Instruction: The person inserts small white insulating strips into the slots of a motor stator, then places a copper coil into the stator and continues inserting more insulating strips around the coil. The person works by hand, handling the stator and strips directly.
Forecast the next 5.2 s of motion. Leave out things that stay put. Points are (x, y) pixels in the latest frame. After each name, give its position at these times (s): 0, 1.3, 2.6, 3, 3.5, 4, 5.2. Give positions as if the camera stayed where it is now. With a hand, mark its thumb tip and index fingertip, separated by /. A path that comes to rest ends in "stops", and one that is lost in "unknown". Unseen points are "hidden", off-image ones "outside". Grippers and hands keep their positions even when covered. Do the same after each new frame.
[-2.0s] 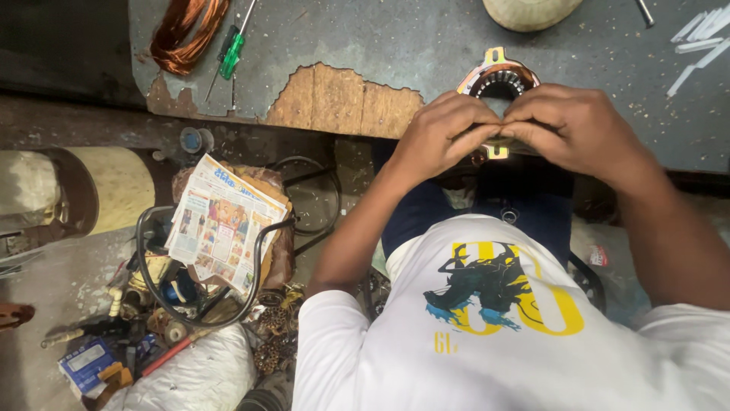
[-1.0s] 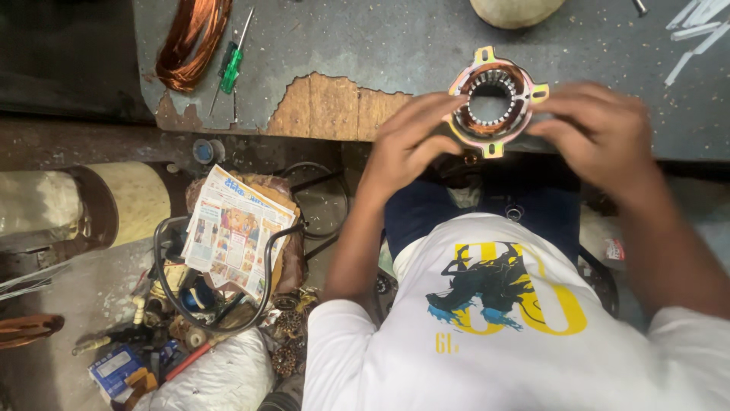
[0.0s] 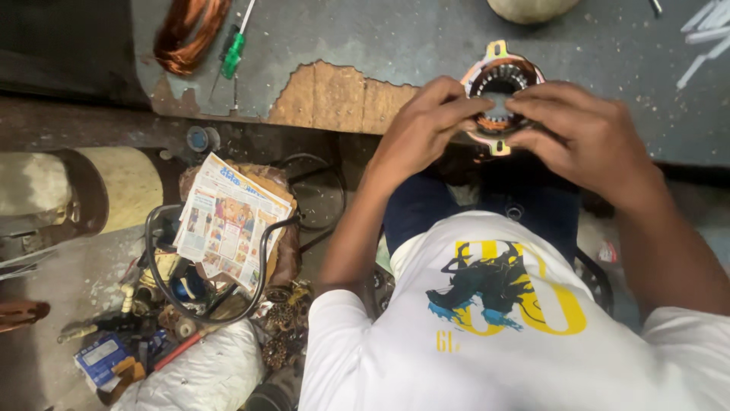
roll of masking tape: hidden hidden outside (553, 32) outside (659, 328) outside
long strip of masking tape: hidden hidden hidden hidden (466, 72) hidden (485, 91)
left hand: (473, 128)/(488, 102) (398, 110)/(397, 94) (439, 82)/(354, 10) (444, 78)/(395, 21) (397, 97)/(339, 68) (311, 316)/(276, 305) (450, 91)/(433, 52)
right hand: (516, 143)/(519, 110) (610, 14)/outside (506, 86)/(520, 68) (541, 102)/(530, 92) (587, 40)/(604, 16) (552, 90)/(560, 74) (533, 110)/(535, 102)

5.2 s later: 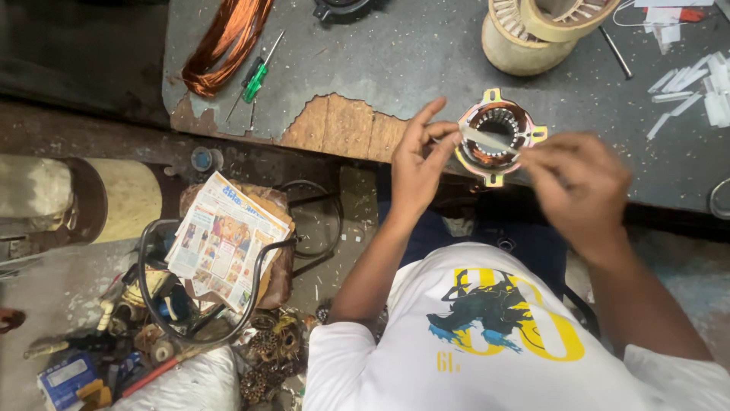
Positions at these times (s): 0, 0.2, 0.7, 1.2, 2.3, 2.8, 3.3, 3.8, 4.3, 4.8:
motor stator with copper windings and four tabs: (495, 136) (495, 136) (495, 136) (495, 136) (485, 140) (485, 142) (483, 150) (486, 152) (477, 153) (477, 154)
long strip of masking tape: (488, 142) (482, 150) (499, 125) (494, 119) (503, 118) (501, 124) (511, 128) (512, 131) hidden hidden
left hand: (457, 139)/(444, 106) (458, 134)/(456, 121) (465, 132)/(459, 123) (465, 125)/(458, 120) (476, 120)/(472, 108) (488, 114)/(482, 104) (491, 117)/(501, 103) (498, 121)/(506, 113) (472, 122)/(468, 119) (470, 125)/(472, 117)
right hand: (529, 160)/(531, 154) (513, 171)/(511, 160) (537, 124)/(545, 121) (534, 117)/(537, 116) (518, 138)/(529, 131) (509, 141)/(517, 134) (526, 138)/(535, 136) (522, 134)/(532, 134) (496, 124)/(495, 104) (492, 123)/(497, 115)

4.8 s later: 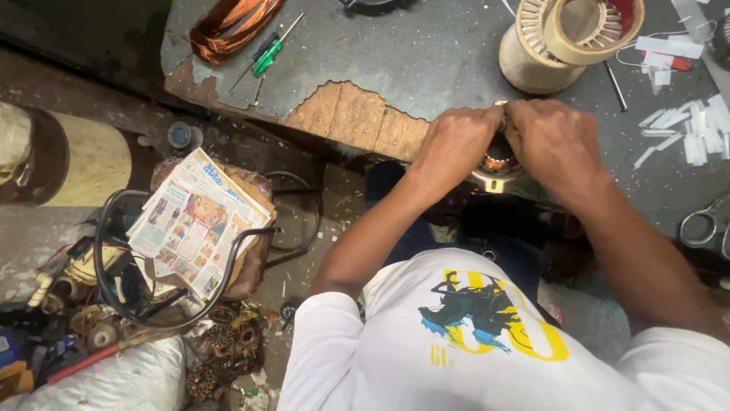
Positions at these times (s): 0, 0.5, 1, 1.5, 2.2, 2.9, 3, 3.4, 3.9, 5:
motor stator with copper windings and four tabs: (497, 148) (498, 146) (495, 145) (495, 145) (495, 146) (499, 144) (502, 142) (510, 144) stops
long strip of masking tape: hidden hidden (490, 118) hidden hidden (507, 115) (512, 112) (529, 115) hidden hidden
left hand: (487, 122)/(490, 115) (485, 127)/(482, 124) (486, 128)/(480, 114) (475, 125)/(484, 112) (493, 114)/(491, 106) (486, 123)/(480, 110) (501, 118)/(501, 95) (503, 116)/(512, 99) (522, 114)/(521, 108) (513, 126)/(527, 106)
right hand: (509, 123)/(514, 116) (504, 122)/(509, 120) (501, 119)/(502, 110) (498, 111)/(502, 101) (500, 108)/(501, 101) (515, 128)/(523, 106) (521, 126)/(528, 109) (528, 125)/(532, 106) (536, 120)/(535, 105) (533, 119)/(534, 106)

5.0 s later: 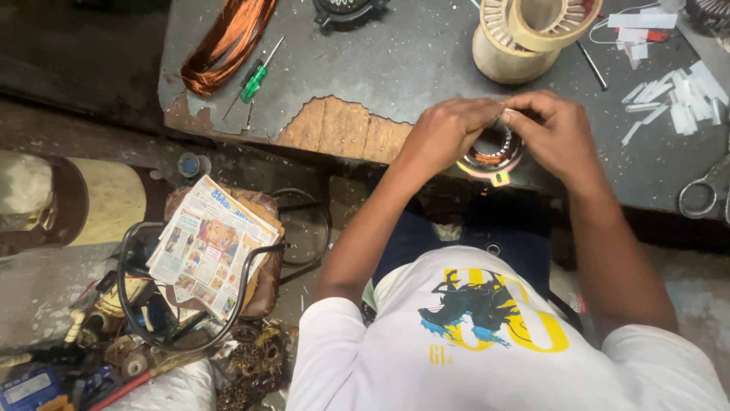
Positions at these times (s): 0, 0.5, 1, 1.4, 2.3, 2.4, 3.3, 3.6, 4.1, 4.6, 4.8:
left hand: (487, 130)/(498, 109) (491, 119)/(503, 101) (513, 128)/(510, 118) (512, 126)/(511, 119) (514, 133)/(511, 122) (513, 131)/(511, 120) (505, 129)/(522, 131) (506, 117)/(532, 91) (487, 124)/(530, 99) (493, 125)/(535, 111) (499, 127)/(537, 116)
right hand: (507, 120)/(507, 108) (518, 123)/(522, 110) (527, 128)/(532, 123) (522, 133)/(528, 130) (536, 130)/(535, 129) (534, 127)/(538, 120) (547, 120)/(554, 105) (542, 122)/(550, 108) stops

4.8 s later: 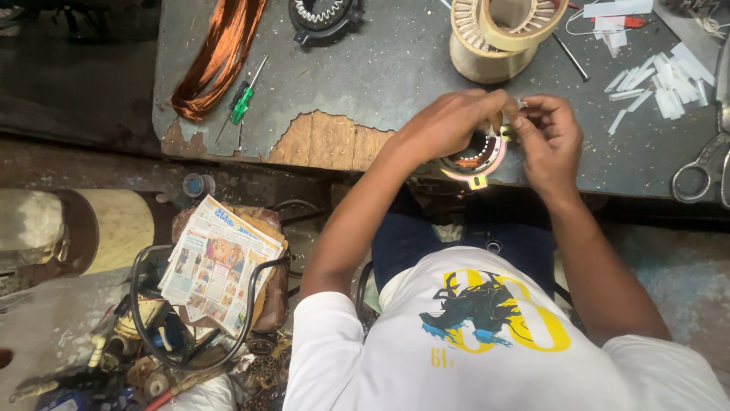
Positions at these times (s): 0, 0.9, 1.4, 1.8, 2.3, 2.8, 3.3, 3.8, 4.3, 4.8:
motor stator with copper windings and four tabs: (472, 150) (461, 144) (454, 151) (460, 151) (457, 151) stops
roll of masking tape: (522, 15) (522, 15) (522, 15) (522, 15) (522, 15) (515, 15) (475, 68) (454, 94) (468, 87) (497, 19)
left hand: (475, 123)/(511, 109) (457, 220)/(466, 201) (420, 199)/(420, 189) (415, 202)/(414, 192) (423, 204)/(427, 192) (421, 199)/(423, 194) (419, 185)/(420, 176) (430, 119)/(385, 84) (419, 128)/(374, 101) (452, 125)/(456, 79)
right hand: (517, 118)/(527, 103) (491, 249)/(461, 218) (475, 140)/(454, 125) (471, 132)/(452, 137) (485, 136)/(449, 139) (534, 46)/(539, 27) (467, 120)/(476, 96) (458, 132)/(459, 109) (472, 116)/(477, 102) (496, 57)/(495, 32)

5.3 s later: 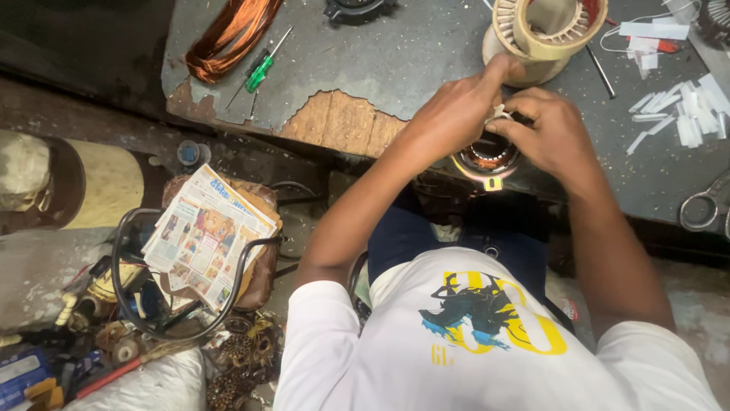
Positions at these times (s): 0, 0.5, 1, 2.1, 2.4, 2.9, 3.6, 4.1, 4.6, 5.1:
motor stator with copper windings and four tabs: (487, 147) (483, 146) (482, 146) (488, 142) (478, 143) (472, 146) (468, 141) (486, 155) (486, 155) hidden
roll of masking tape: (559, 21) (559, 21) (559, 21) (559, 21) (559, 21) (559, 21) (559, 21) (529, 76) (545, 84) (547, 87)
left hand: (485, 107)/(513, 60) (476, 120)/(480, 95) (477, 127)/(483, 107) (441, 133)/(448, 124) (455, 183)/(457, 184) (446, 180)/(449, 162) (432, 131)/(437, 114) (506, 130)/(483, 72) (500, 131)/(486, 97) (508, 145)/(494, 111)
right hand: (492, 127)/(504, 105) (489, 119)/(497, 107) (493, 124)/(494, 101) (551, 159)/(525, 161) (529, 80)/(503, 104) (515, 139)/(518, 134) (591, 78)/(589, 50) (536, 125)/(544, 110) (511, 142)/(530, 128) (511, 143)/(531, 131)

